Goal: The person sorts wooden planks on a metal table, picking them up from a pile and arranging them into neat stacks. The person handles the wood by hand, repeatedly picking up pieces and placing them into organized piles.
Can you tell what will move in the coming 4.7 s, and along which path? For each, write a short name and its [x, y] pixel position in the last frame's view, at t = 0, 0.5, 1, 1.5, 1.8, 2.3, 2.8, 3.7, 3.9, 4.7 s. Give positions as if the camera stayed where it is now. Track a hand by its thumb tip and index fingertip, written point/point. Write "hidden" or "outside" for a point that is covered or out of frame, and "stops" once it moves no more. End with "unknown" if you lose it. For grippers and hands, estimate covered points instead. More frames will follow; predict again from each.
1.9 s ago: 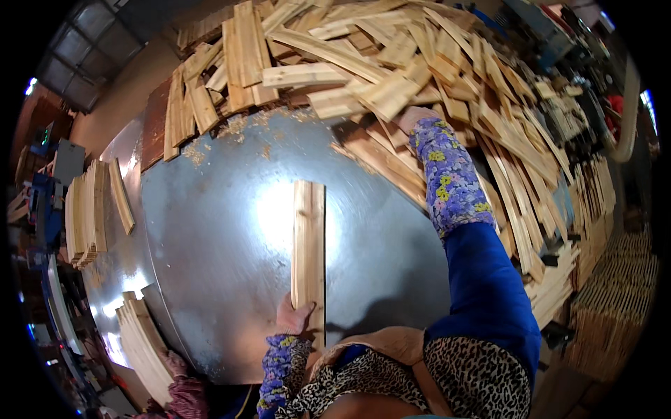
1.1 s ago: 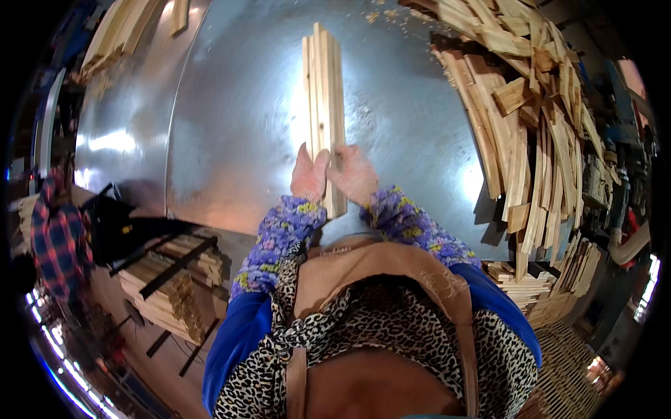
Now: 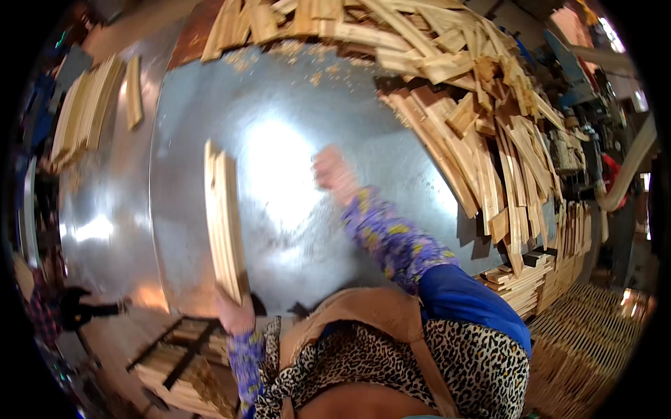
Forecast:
bundle of wooden planks: [224, 220] [212, 241] [212, 241] [212, 241] [212, 241] [212, 241] [215, 247] stops
wooden plank: hidden hidden [305, 189] [286, 230] [263, 231] [259, 239] [230, 243] hidden hidden hidden
wooden plank: hidden hidden [385, 209] [347, 216] [272, 230] hidden hidden hidden hidden hidden
wide yellowish plank: hidden [444, 70] [381, 174] [381, 174] [381, 174] [274, 159] [244, 220] hidden hidden hidden
wooden plank with dark streak: hidden hidden [344, 116] [344, 116] [344, 116] [344, 116] [344, 116] [330, 147] [327, 196] hidden
wooden plank: hidden hidden hidden hidden [354, 187] [354, 187] [354, 187] [255, 210] [263, 221] [246, 239]
wooden plank: hidden hidden [378, 251] [378, 251] [378, 251] [378, 251] [378, 251] [378, 251] [378, 251] [388, 215]
left hand: [244, 295]/[213, 281] [265, 199]/[237, 177] [330, 193]/[333, 195] [285, 236]/[270, 232] [287, 262]/[260, 249] [267, 274]/[249, 259] [257, 282]/[240, 267] [264, 241]/[261, 224] [261, 252]/[275, 249] [351, 273]/[343, 246]
right hand: [319, 173]/[320, 165] [444, 67]/[438, 64] [394, 244]/[390, 239] [376, 260]/[374, 240] [292, 302]/[293, 270] [312, 205]/[311, 188] [262, 286]/[259, 277] [370, 179]/[374, 168] [332, 202]/[334, 202] [389, 253]/[402, 235]

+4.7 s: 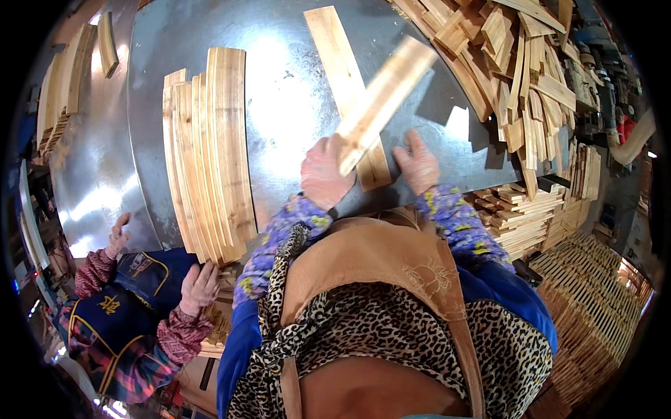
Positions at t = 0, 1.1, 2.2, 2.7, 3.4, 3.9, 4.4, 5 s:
wooden plank: [386, 103] [460, 1] [352, 37] [325, 56] hidden hidden hidden hidden
pale wooden plank: [346, 94] [346, 94] [466, 1] [377, 32] hidden hidden hidden hidden
bundle of wooden planks: hidden hidden [325, 30] [297, 48] [299, 75] [295, 66] [284, 66] [231, 115]
wooden plank: hidden hidden hidden hidden [370, 15] [309, 64] hidden hidden
pair of wooden planks: hidden hidden hidden hidden outside outside [320, 40] [277, 87]
left hand: [349, 172]/[337, 141] [311, 11]/outside [323, 85]/[322, 84] [299, 125]/[285, 116] [280, 132]/[304, 124] [270, 135]/[295, 130] [271, 123]/[296, 110] [245, 179]/[241, 156]
right hand: [391, 149]/[404, 129] [397, 53]/[377, 63] [417, 1]/[425, 9] [357, 80]/[360, 75] [355, 74]/[370, 51] outside [327, 61]/[329, 53] [280, 104]/[285, 93]

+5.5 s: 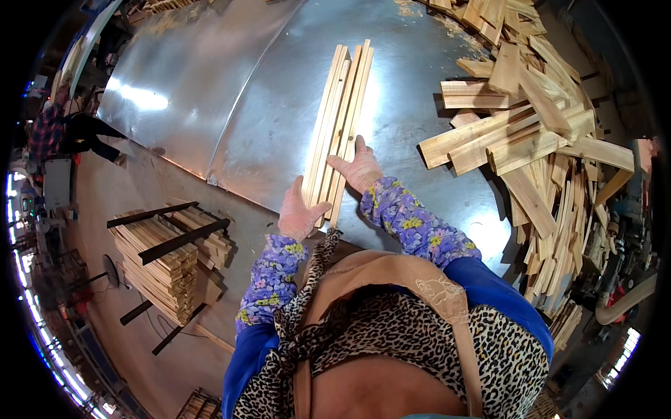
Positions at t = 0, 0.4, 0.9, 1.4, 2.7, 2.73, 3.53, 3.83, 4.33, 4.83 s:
bundle of wooden planks: [335, 131] [333, 137] [334, 133] [269, 106] hidden hidden [276, 107] stops
pair of wooden planks: [352, 131] [355, 130] [349, 130] [319, 86] [511, 327] [512, 333] hidden hidden hidden hidden
rough wooden plank: hidden hidden hidden hidden hidden hidden [480, 56] [443, 50] [512, 118] [509, 123]
small bunch of wooden planks: hidden hidden hidden hidden hidden hidden hidden [475, 48] [456, 39] [465, 52]
left hand: [327, 205]/[303, 177] [297, 187]/[308, 175] [314, 177]/[313, 173] [284, 159]/[267, 147] [485, 301]/[493, 297] [486, 302]/[494, 298] [461, 81]/[456, 47] [442, 104]/[434, 65] [417, 56]/[409, 42] [431, 76]/[423, 55]
right hand: [330, 159]/[358, 139] [342, 158]/[363, 135] [332, 160]/[354, 138] [307, 133]/[302, 130] [496, 325]/[497, 324] [495, 325]/[497, 325] [513, 112]/[536, 89] [474, 95]/[490, 73] [508, 136]/[496, 138] [509, 133]/[493, 138]

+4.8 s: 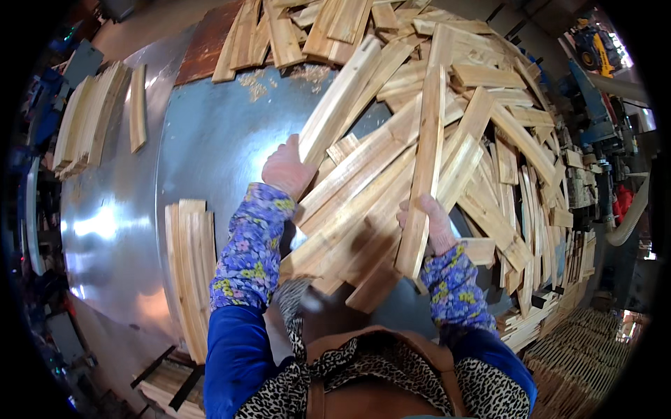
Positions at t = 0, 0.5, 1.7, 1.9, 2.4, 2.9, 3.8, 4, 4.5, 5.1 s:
bundle of wooden planks: [191, 272] [191, 272] [163, 272] [138, 276] [146, 294] [146, 294] [146, 294] [146, 294] [133, 284] [135, 307]
rough wooden plank: [423, 173] [310, 231] hidden hidden hidden hidden hidden hidden hidden hidden
small bunch of wooden planks: [338, 105] [244, 223] hidden hidden hidden hidden hidden hidden hidden hidden
wooden plank: hidden [317, 240] [317, 240] [317, 240] [287, 244] [314, 288] [186, 292] [159, 308] [154, 295] hidden
wooden plank: hidden hidden [357, 274] [357, 274] [357, 274] [334, 254] hidden hidden hidden hidden
pair of wooden planks: hidden hidden hidden hidden hidden [366, 261] [366, 261] [366, 261] [366, 261] [326, 280]
left hand: [310, 165]/[293, 140] [236, 273]/[217, 254] [182, 273]/[169, 253] [153, 271]/[138, 257] [307, 277]/[272, 251] [336, 320]/[316, 276] [203, 317]/[210, 312] [193, 334]/[184, 325] [166, 349]/[145, 340] [314, 299]/[304, 277]
right hand: [424, 194]/[410, 198] [303, 250]/[309, 251] [302, 297]/[317, 263] [320, 296]/[349, 262] [380, 296]/[410, 269] [329, 300]/[327, 267] [203, 301]/[206, 284] [186, 313]/[187, 295] [242, 298]/[241, 278] [326, 306]/[323, 290]

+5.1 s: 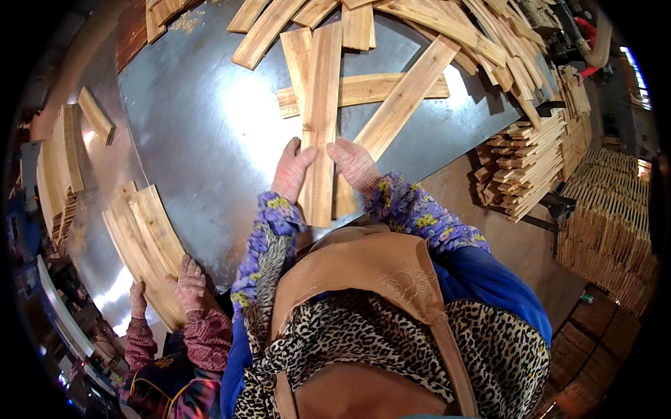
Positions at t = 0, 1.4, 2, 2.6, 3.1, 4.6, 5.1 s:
pair of wooden planks: [320, 124] [265, 127] [189, 118] [215, 155] [171, 166] hidden hidden
wooden plank: [362, 90] [362, 90] [362, 90] [320, 96] hidden hidden hidden
left hand: [316, 145]/[301, 139] [272, 186]/[257, 180] [204, 203]/[197, 195] [240, 194]/[234, 193] [202, 219]/[198, 215] [164, 44]/[154, 43] [257, 14]/[243, 1]
right hand: [331, 146]/[323, 140] [403, 99]/[417, 106] [252, 193]/[239, 170] [329, 69]/[301, 98] [223, 201]/[219, 185] [281, 129]/[282, 110] outside

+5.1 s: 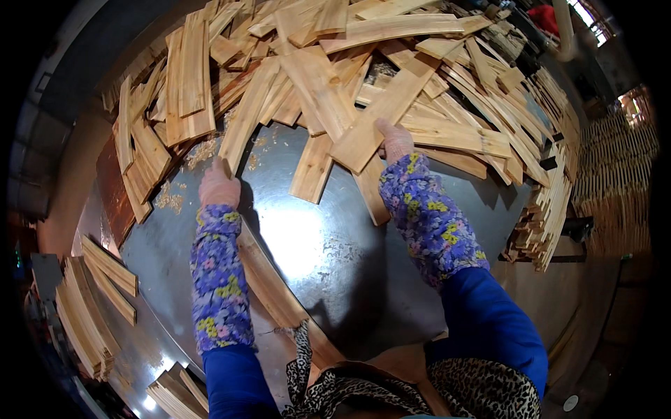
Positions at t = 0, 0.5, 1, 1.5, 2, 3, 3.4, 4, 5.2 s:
wooden plank: [247, 115] [269, 231] [112, 251] [112, 251] [112, 251] hidden hidden hidden hidden
wooden plank: hidden [241, 135] [241, 135] [241, 190] [251, 342] [261, 356] [263, 356] [267, 344] [295, 325]
pair of wide wooden planks: [386, 110] [340, 147] [333, 157] [346, 220] [285, 313] [249, 341] [206, 328] hidden hidden
left hand: [242, 181]/[220, 162] [289, 261]/[286, 247] [165, 199]/[148, 192] [275, 249]/[248, 226] [269, 381]/[289, 343] [291, 383]/[303, 370] [297, 388]/[306, 372] [311, 387]/[323, 376] [302, 358]/[323, 336]
right hand: [378, 119]/[375, 123] [334, 191]/[351, 160] [335, 157]/[344, 147] [372, 247]/[372, 221] [312, 308]/[298, 304] [285, 324]/[268, 337] [235, 322]/[235, 326] [144, 274]/[143, 244] [331, 338]/[324, 328]

